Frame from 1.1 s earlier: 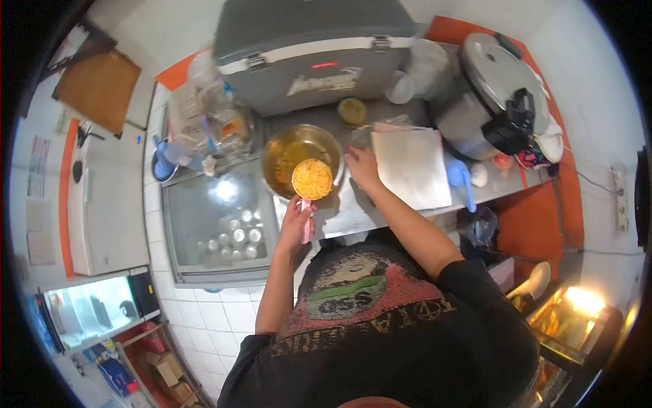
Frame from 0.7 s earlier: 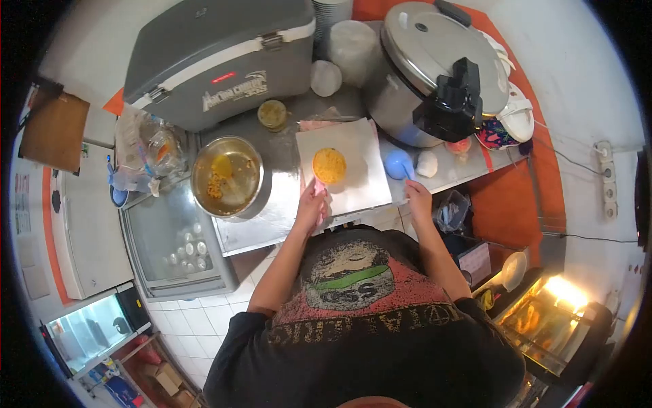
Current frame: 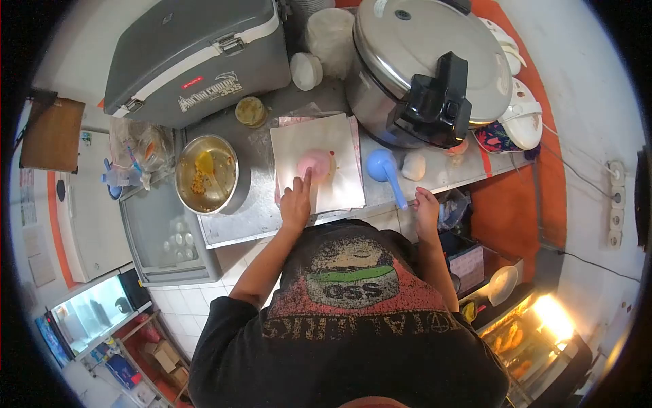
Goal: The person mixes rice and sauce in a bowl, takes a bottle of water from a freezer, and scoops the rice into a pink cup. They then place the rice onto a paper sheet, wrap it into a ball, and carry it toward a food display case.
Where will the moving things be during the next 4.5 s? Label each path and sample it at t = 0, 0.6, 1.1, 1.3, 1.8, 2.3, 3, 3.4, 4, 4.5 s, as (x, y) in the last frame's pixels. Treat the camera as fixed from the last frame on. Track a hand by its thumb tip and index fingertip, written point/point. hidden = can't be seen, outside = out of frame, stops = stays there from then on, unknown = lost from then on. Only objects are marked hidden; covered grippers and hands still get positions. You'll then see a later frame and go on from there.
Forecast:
pink plastic scoop cup: (314, 170) (313, 165) (203, 174) (204, 175) (204, 168) stops
paper wrapping sheet: (318, 161) (318, 161) (317, 167) (318, 166) (317, 166) (318, 167) (317, 167) (317, 166) (317, 185) (315, 185)
left hand: (301, 194)/(307, 169) (309, 194)/(308, 170) (211, 184)/(193, 171) (211, 182)/(195, 172) (278, 138)/(266, 132) (273, 137)/(271, 137) (269, 146)/(268, 145) (268, 144)/(267, 139) (300, 175)/(304, 170) (283, 168)/(279, 165)
right hand: (418, 194)/(417, 188) (408, 175)/(406, 170) (332, 135)/(335, 125) (333, 134)/(338, 123) (336, 136)/(338, 125) (338, 144)/(336, 133) (303, 136)/(303, 130) (317, 136)/(318, 133) (319, 173)/(306, 157) (335, 189)/(317, 169)

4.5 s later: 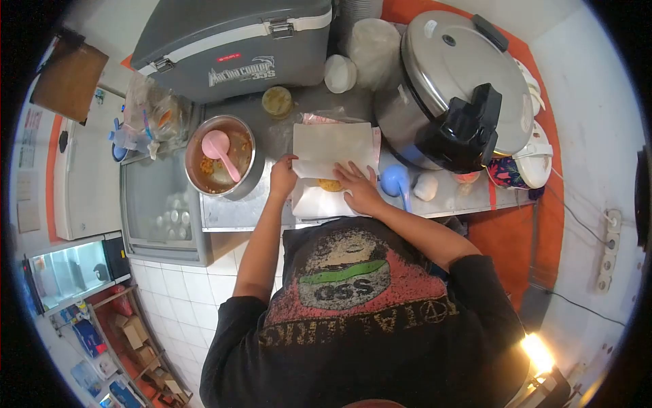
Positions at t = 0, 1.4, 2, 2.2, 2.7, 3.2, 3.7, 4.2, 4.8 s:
paper wrapping sheet: (328, 188) (332, 184) (331, 175) (332, 175) (333, 174) (333, 177) (327, 170) (330, 176) (329, 183)
left hand: (301, 164)/(297, 161) (315, 176)/(314, 173) (313, 165)/(312, 161) (312, 177)/(313, 164) (313, 174)/(316, 170) (320, 183)/(320, 178) (320, 186)/(316, 173) (323, 186)/(322, 176) (322, 190)/(311, 172)
right hand: (350, 194)/(336, 171) (351, 169)/(354, 167) (347, 159)/(348, 154) (354, 170)/(350, 161) (348, 159)/(348, 152) (339, 157)/(348, 153) (319, 176)/(339, 156) (324, 177)/(329, 160) (323, 174)/(332, 163)

